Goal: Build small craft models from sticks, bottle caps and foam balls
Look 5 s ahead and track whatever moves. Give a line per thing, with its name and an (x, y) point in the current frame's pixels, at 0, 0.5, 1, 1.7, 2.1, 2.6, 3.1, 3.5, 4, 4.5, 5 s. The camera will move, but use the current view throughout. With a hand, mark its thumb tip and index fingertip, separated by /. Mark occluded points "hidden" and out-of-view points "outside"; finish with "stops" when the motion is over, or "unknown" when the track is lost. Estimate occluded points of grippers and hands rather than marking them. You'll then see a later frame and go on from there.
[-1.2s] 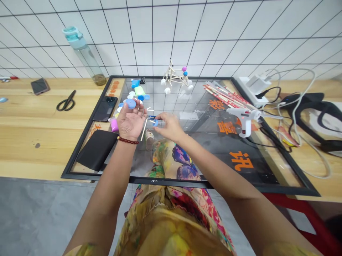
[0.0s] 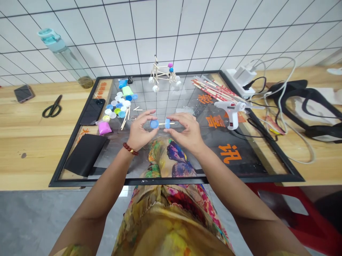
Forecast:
left hand: (159, 129)/(158, 120) (165, 135)/(163, 120) (162, 135)/(162, 120) (160, 133)/(159, 119) (160, 134)/(159, 119) (164, 138)/(164, 122) (159, 125)/(165, 117) (160, 126)/(159, 118) (163, 128)/(157, 119) (159, 125)/(160, 115) (161, 129)/(161, 118)
right hand: (164, 128)/(166, 119) (164, 129)/(165, 120) (163, 131)/(163, 122) (168, 127)/(162, 122) (168, 128)/(165, 129) (170, 129)/(168, 131) (170, 124)/(170, 127) (172, 123)/(171, 126) (172, 122)/(172, 125) (172, 123)/(172, 126) (170, 126)/(169, 128)

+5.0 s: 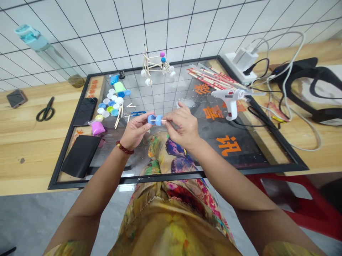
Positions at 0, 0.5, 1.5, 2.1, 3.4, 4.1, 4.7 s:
blue bottle cap: (151, 119) (155, 122) (155, 121) (155, 119) (159, 116) (157, 119) (155, 119)
left hand: (153, 125)/(153, 114) (158, 129)/(156, 115) (159, 126)/(155, 123) (154, 125)/(155, 114) (158, 128)/(157, 115) (159, 127)/(158, 116) (159, 127)/(155, 115)
right hand: (162, 122)/(161, 124) (162, 122)/(161, 125) (156, 127)/(155, 118) (158, 121)/(154, 123) (153, 128)/(160, 116) (159, 124)/(158, 119) (158, 123)/(154, 117)

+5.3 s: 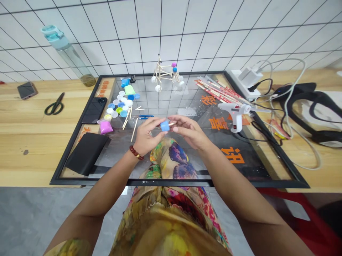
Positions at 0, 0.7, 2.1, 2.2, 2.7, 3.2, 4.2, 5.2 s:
blue bottle cap: (163, 127) (163, 124) (165, 129) (165, 128) (167, 129) (167, 130) (179, 122) (177, 126)
blue bottle cap with a stick through it: (167, 125) (167, 124) (168, 129) (169, 128) (170, 129) (170, 130) (182, 122) (180, 126)
left hand: (167, 131)/(167, 120) (167, 131)/(164, 118) (169, 135)/(168, 122) (169, 135)/(168, 123) (170, 137)/(168, 123) (172, 136)/(170, 126) (180, 126)/(180, 118) (180, 132)/(181, 121)
right hand: (171, 130)/(168, 119) (171, 128)/(170, 118) (171, 129)/(172, 127) (170, 129)/(171, 128) (171, 130)/(172, 126) (169, 136)/(164, 126) (180, 125)/(179, 119) (181, 130)/(177, 119)

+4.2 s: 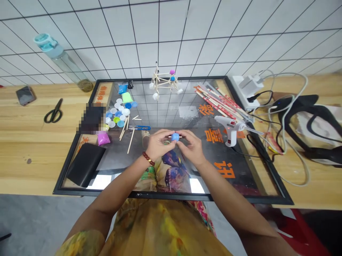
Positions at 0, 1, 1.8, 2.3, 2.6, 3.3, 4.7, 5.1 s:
blue bottle cap: (174, 137) (172, 141) (171, 139) (171, 140) (173, 137) (172, 141) (170, 136) (167, 117)
blue bottle cap with a stick through it: (177, 137) (175, 142) (174, 140) (174, 140) (176, 138) (175, 141) (173, 137) (170, 117)
left hand: (175, 141)/(175, 133) (175, 147)/(175, 137) (176, 148)/(175, 133) (171, 143)/(172, 129) (173, 143)/(173, 132) (175, 148)/(175, 136) (174, 141)/(173, 132) (173, 121)/(170, 114)
right hand: (175, 140)/(174, 134) (176, 144)/(172, 135) (175, 143)/(173, 134) (173, 144)/(172, 134) (174, 143)/(176, 136) (176, 144)/(172, 135) (175, 140)/(171, 132) (169, 122)/(170, 111)

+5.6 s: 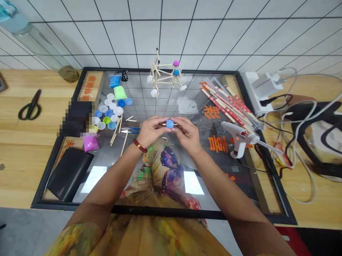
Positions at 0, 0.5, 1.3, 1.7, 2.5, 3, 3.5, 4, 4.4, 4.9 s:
short wooden stick: (113, 140) (113, 140) (113, 140) (113, 140) (113, 140) hidden hidden hidden (150, 129) (155, 120)
short wooden stick: (120, 125) (120, 125) (120, 125) (120, 125) (120, 125) (120, 125) (120, 125) (122, 124) (160, 131) (184, 121)
left hand: (173, 132)/(170, 120) (172, 130)/(172, 118) (130, 123)/(134, 123) (120, 141)/(115, 140) (105, 125)/(107, 124) (116, 138)/(114, 138) (110, 130)/(111, 129) (115, 123)/(116, 125) (161, 130)/(154, 132) (155, 119)/(157, 122)
right hand: (172, 128)/(169, 120) (173, 129)/(180, 109) (183, 120)/(183, 122) (189, 122)/(184, 131) (190, 121)/(185, 129) (189, 120)/(184, 129) (188, 120)/(184, 130) (187, 119)/(183, 129) (182, 125)/(177, 127) (180, 119)/(183, 122)

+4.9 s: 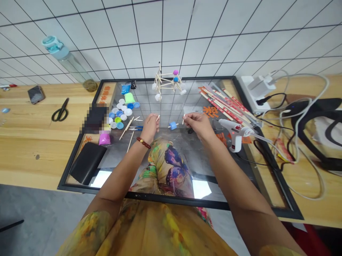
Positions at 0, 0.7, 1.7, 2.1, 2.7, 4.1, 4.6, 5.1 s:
white hot glue gun: (236, 132) (236, 132) (236, 132) (236, 132) (236, 132) hidden (206, 129) (202, 131)
short wooden stick: (158, 118) hidden (163, 135) stops
short wooden stick: (183, 119) (181, 121) (185, 120) (184, 120) (182, 122) (158, 113) (150, 116) hidden
left hand: (158, 118)/(160, 120) (178, 133)/(174, 117) (168, 127)/(162, 117) (166, 124)/(160, 118) (164, 120)/(161, 117) (160, 111)/(157, 110) (155, 119)/(150, 114) (167, 128)/(170, 120)

